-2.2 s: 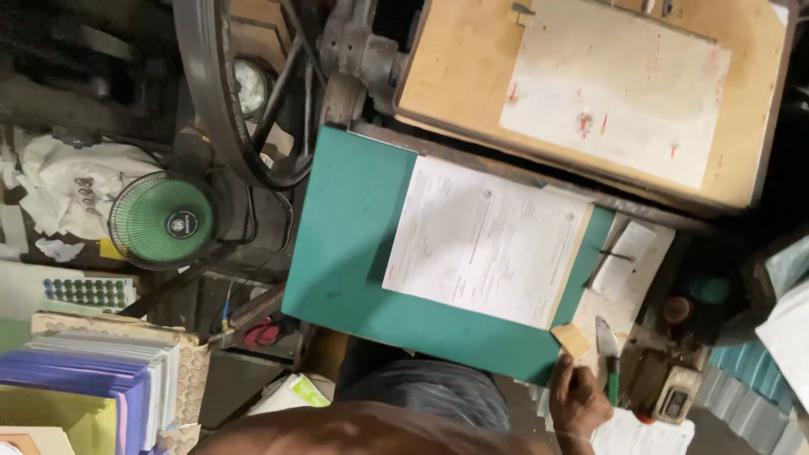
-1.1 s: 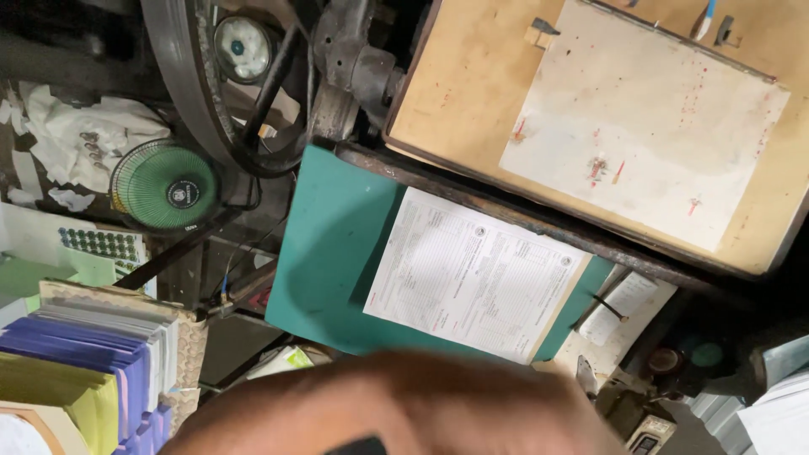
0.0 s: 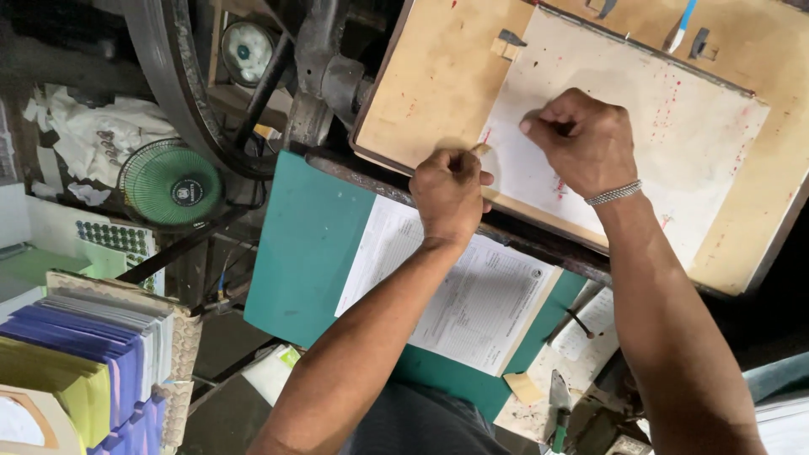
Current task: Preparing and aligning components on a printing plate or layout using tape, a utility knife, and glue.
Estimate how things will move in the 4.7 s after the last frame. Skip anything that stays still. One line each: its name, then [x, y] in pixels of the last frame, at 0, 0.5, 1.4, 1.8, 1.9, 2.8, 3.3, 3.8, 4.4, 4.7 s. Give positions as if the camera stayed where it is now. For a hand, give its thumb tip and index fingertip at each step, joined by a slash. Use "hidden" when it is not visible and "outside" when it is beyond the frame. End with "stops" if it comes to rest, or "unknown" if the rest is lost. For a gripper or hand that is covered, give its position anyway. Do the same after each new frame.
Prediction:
right hand: [529, 119]/[550, 119] [501, 124]/[531, 118] [489, 138]/[529, 123] [491, 131]/[528, 122] [489, 134]/[528, 123] [498, 124]/[531, 118] [492, 131]/[530, 121] [486, 143]/[529, 127] [485, 142]/[531, 125] [499, 127]/[532, 114]

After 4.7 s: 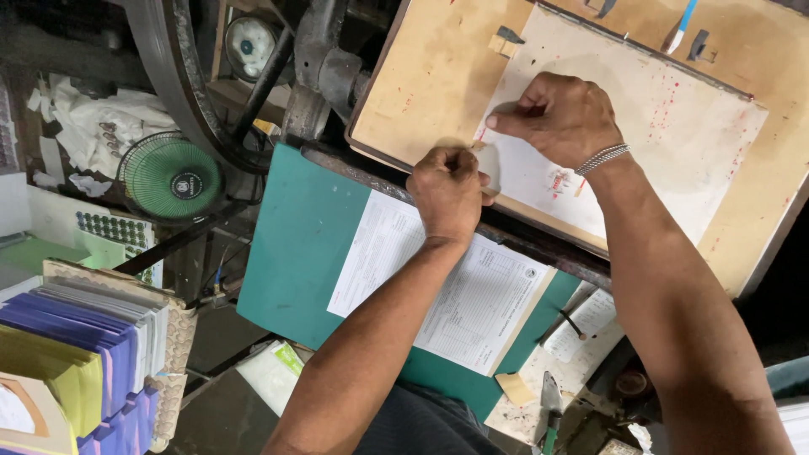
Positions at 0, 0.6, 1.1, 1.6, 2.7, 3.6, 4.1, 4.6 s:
small tan strip of tape: [477, 147] [477, 148] [470, 150] [470, 149] hidden [293, 247] stops
left hand: [473, 153]/[478, 156] [472, 154]/[477, 158] [473, 149]/[478, 158] [470, 150]/[478, 161] [504, 219]/[494, 220] [288, 253]/[288, 249] stops
right hand: [496, 127]/[530, 115] [483, 142]/[528, 121] [481, 142]/[531, 122] [482, 140]/[530, 120] [484, 142]/[529, 121] [504, 401]/[516, 403] [526, 398]/[533, 397] [519, 404]/[529, 397]

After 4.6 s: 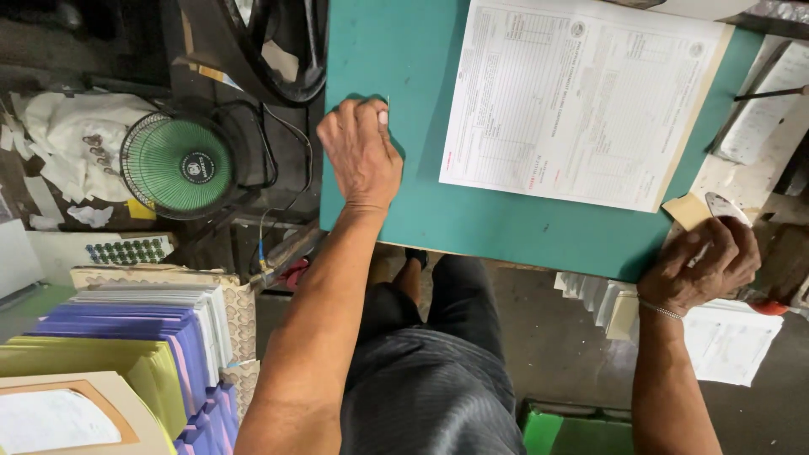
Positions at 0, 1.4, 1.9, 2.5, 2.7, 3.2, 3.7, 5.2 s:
small tan strip of tape: [387, 104] [389, 106] [391, 105] [390, 105] [391, 104] [390, 104] hidden [375, 73]
left hand: [382, 116]/[381, 105] [382, 114]/[384, 104] [385, 113]/[386, 103] [384, 113]/[388, 104] [385, 112]/[388, 104] [382, 114]/[388, 105] [394, 108]/[386, 86] [380, 119]/[377, 114]
right hand: [698, 236]/[707, 225] [692, 242]/[711, 223] [695, 240]/[713, 225] [699, 237]/[716, 222] [699, 238]/[716, 223] [697, 235]/[717, 219] [695, 235]/[719, 222] [707, 237]/[736, 220]

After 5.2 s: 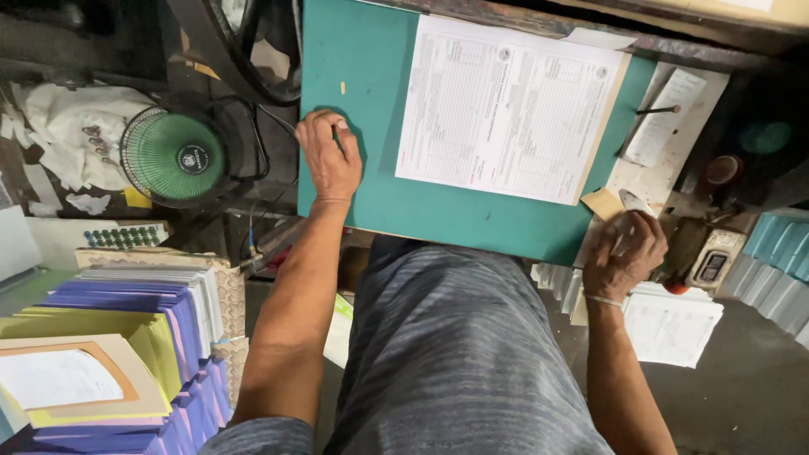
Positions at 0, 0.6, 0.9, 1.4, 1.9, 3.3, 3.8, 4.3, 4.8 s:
green-handled knife: [636, 203] [643, 219] stops
small tan strip of tape: [343, 87] [343, 87] hidden hidden hidden [443, 193] [466, 238] [478, 237] [480, 236]
left hand: [342, 123]/[339, 119] [327, 95]/[317, 85] [339, 84]/[303, 65] [320, 66]/[300, 56] [300, 43]/[297, 42] [439, 194]/[434, 166] [464, 242]/[467, 209] [475, 238]/[473, 235] [476, 240]/[474, 234]
right hand: [615, 227]/[635, 213] [636, 249]/[659, 230] [638, 240]/[663, 227] [635, 237]/[665, 222] [640, 232]/[669, 217] [574, 230]/[581, 215] [473, 240]/[481, 214] [487, 238]/[497, 215] [488, 238]/[498, 217]

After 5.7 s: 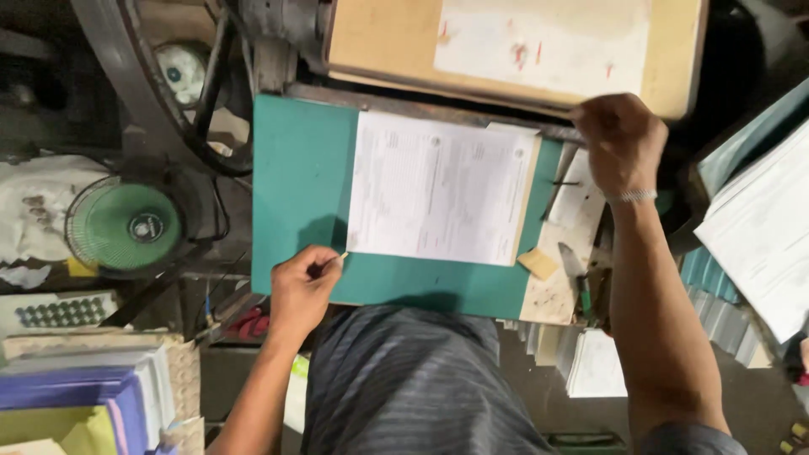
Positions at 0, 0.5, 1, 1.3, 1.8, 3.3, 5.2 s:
green-handled knife: [578, 278] [578, 278] [578, 278] [578, 278] [578, 278] [578, 278] [497, 181]
small tan strip of tape: [344, 255] [336, 244] [344, 230] [348, 230] [322, 271] hidden [310, 277]
left hand: [336, 260]/[334, 261] [333, 250]/[330, 249] [337, 236]/[334, 234] [340, 234]/[337, 230] [316, 274]/[315, 274] outside [271, 367]/[276, 365]
right hand: [582, 110]/[590, 109] [532, 42]/[545, 39] [523, 44]/[543, 39] [541, 25]/[548, 27] [548, 262]/[552, 262] [531, 300]/[539, 303] [497, 207]/[499, 203]

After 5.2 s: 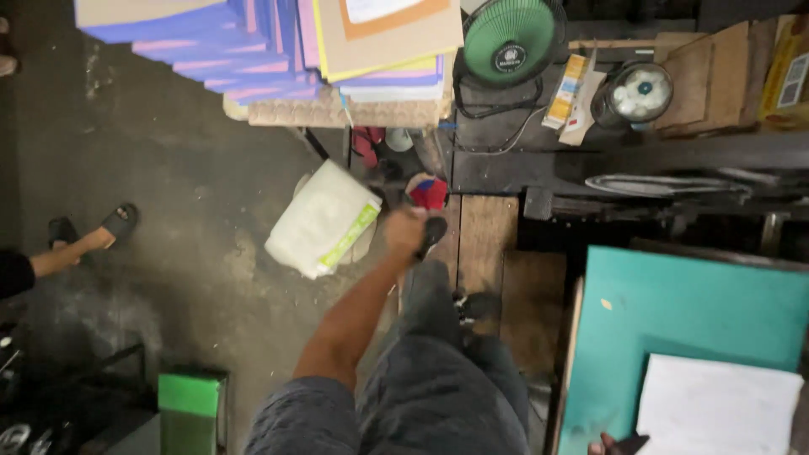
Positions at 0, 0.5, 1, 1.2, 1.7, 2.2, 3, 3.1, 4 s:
green-handled knife: [629, 444] [601, 431] [561, 414] [540, 404] outside outside outside outside outside
long blue and white strip: hidden hidden [388, 161] [497, 234] outside outside outside outside outside
left hand: [422, 210]/[418, 212] [360, 124]/[361, 128] [385, 204]/[387, 206] [455, 287]/[456, 289] outside outside outside outside outside

